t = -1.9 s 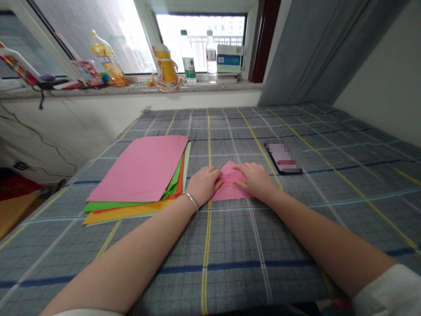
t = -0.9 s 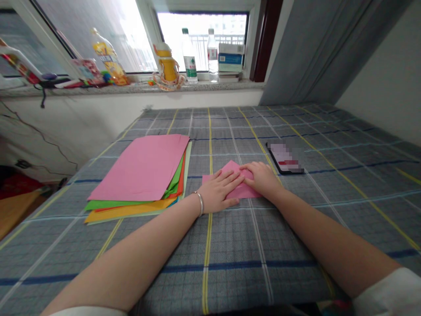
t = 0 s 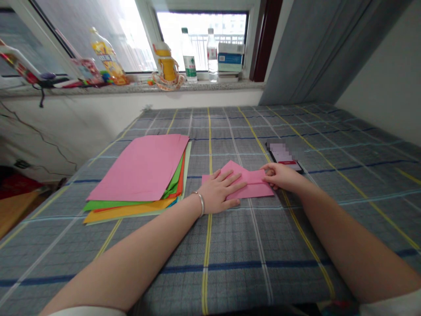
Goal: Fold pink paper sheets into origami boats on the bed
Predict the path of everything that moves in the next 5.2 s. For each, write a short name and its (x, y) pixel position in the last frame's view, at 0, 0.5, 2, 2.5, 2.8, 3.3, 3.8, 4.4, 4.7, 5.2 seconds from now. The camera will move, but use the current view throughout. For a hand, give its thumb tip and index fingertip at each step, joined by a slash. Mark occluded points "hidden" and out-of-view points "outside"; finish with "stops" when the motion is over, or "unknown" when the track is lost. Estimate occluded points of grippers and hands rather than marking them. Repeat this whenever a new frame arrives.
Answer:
folded pink paper sheet: (239, 182) (239, 182) (236, 182) (235, 183) (235, 183) (235, 183) (238, 183) (241, 162) (236, 182) (234, 190)
left hand: (240, 202)/(247, 184) (240, 203)/(246, 183) (220, 191)/(227, 189) unknown
right hand: (263, 180)/(259, 174) (249, 179)/(246, 167) (266, 182)/(258, 163) (266, 182)/(259, 164) (262, 182)/(258, 167) (258, 170)/(256, 162) (248, 173)/(248, 173) (251, 167)/(250, 166) (246, 179)/(242, 178) (239, 182)/(235, 163)

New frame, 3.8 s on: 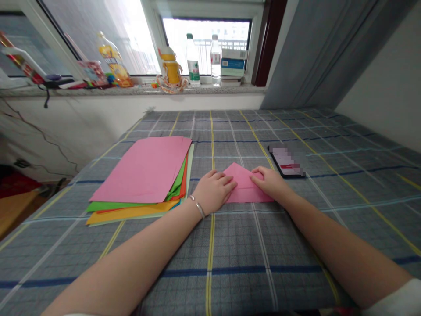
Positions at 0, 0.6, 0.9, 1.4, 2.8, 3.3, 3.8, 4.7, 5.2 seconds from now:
folded pink paper sheet: (241, 186) (244, 166) (240, 185) (238, 193) (247, 169) (239, 175) (237, 183) (238, 183) (236, 179)
left hand: (233, 191)/(237, 186) (233, 188)/(239, 168) (229, 181)/(235, 173) (229, 182)/(235, 182) (223, 175)/(224, 175) (215, 173)/(216, 162) (216, 181)/(220, 168) (235, 205)/(240, 184) (234, 195)/(233, 192)
right hand: (251, 176)/(251, 177) (255, 171)/(254, 169) (250, 183)/(246, 181) (242, 186)/(239, 166) (265, 166)/(265, 164) (259, 170)/(259, 167) (258, 178)/(259, 176) (246, 203)/(237, 183) (246, 193)/(244, 194)

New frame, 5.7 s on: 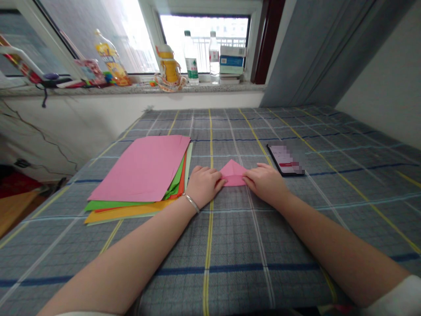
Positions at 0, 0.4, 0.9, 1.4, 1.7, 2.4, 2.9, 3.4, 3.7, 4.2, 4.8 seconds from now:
left hand: (226, 181)/(218, 183) (222, 177)/(218, 177) (222, 177)/(218, 178) (221, 175)/(222, 174) (238, 197)/(241, 179) (238, 202)/(246, 185) (239, 202)/(245, 182) (238, 202)/(245, 183) (239, 202)/(245, 183) (238, 202)/(245, 183) (239, 202)/(241, 177)
right hand: (244, 178)/(245, 180) (241, 176)/(244, 176) (241, 175)/(245, 175) (241, 175)/(245, 175) (242, 174)/(245, 175) (256, 173)/(254, 167) (263, 178)/(259, 173) (263, 178)/(259, 173) (262, 178)/(268, 183) (266, 182)/(275, 187) (242, 182)/(240, 168)

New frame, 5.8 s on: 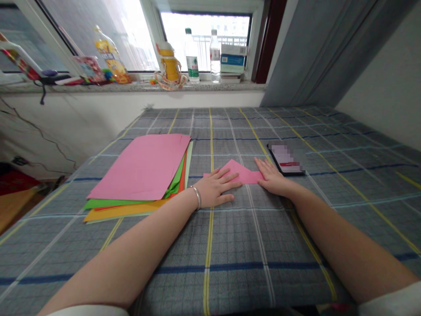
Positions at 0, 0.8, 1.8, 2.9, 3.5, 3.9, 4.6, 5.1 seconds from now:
folded pink paper sheet: (237, 173) (235, 174) (232, 174) (236, 169) (238, 174) (240, 181) (237, 186) (236, 167)
left hand: (233, 199)/(241, 184) (204, 192)/(210, 190) (212, 184)/(213, 173) (214, 180)/(216, 165) (211, 174)/(215, 174) (220, 184)/(221, 177) (220, 180)/(220, 173) (217, 165)/(216, 165)
right hand: (258, 180)/(253, 159) (267, 180)/(257, 161) (247, 183)/(242, 176) (252, 179)/(249, 160) (259, 173)/(259, 173) (260, 177)/(259, 177) (251, 180)/(247, 174) (261, 164)/(261, 165)

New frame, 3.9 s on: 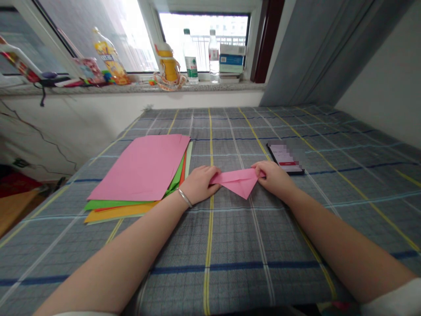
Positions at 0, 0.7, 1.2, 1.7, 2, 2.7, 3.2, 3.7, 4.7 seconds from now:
folded pink paper sheet: (239, 181) (237, 186) (236, 167) (235, 167) (234, 165) (235, 171) (235, 170) (232, 167) (236, 171)
left hand: (219, 184)/(221, 177) (219, 180)/(220, 173) (216, 165)/(215, 165) (212, 164)/(212, 163) (213, 173)/(214, 175) (233, 179)/(231, 178) (231, 177)/(226, 179) (225, 173)/(220, 175) (228, 178)/(226, 180)
right hand: (259, 176)/(258, 177) (250, 179)/(246, 174) (260, 163)/(260, 164) (258, 165)/(259, 166) (256, 171)/(258, 175) (242, 177)/(243, 179) (249, 176)/(247, 178) (260, 169)/(260, 170) (248, 179)/(248, 182)

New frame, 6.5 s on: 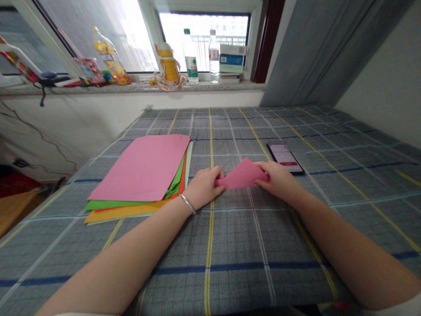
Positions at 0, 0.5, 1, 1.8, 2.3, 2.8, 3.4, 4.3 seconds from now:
left hand: (224, 187)/(221, 181) (220, 185)/(223, 182) (226, 186)/(226, 186) (229, 187)/(230, 178) (226, 188)/(232, 173) (224, 190)/(233, 178) (231, 189)/(232, 179) (228, 193)/(237, 190)
right hand: (256, 180)/(251, 169) (263, 168)/(259, 171) (266, 170)/(263, 171) (243, 192)/(238, 172) (242, 194)/(235, 186) (237, 188)/(240, 191) (237, 187)/(242, 190) (239, 187)/(235, 187)

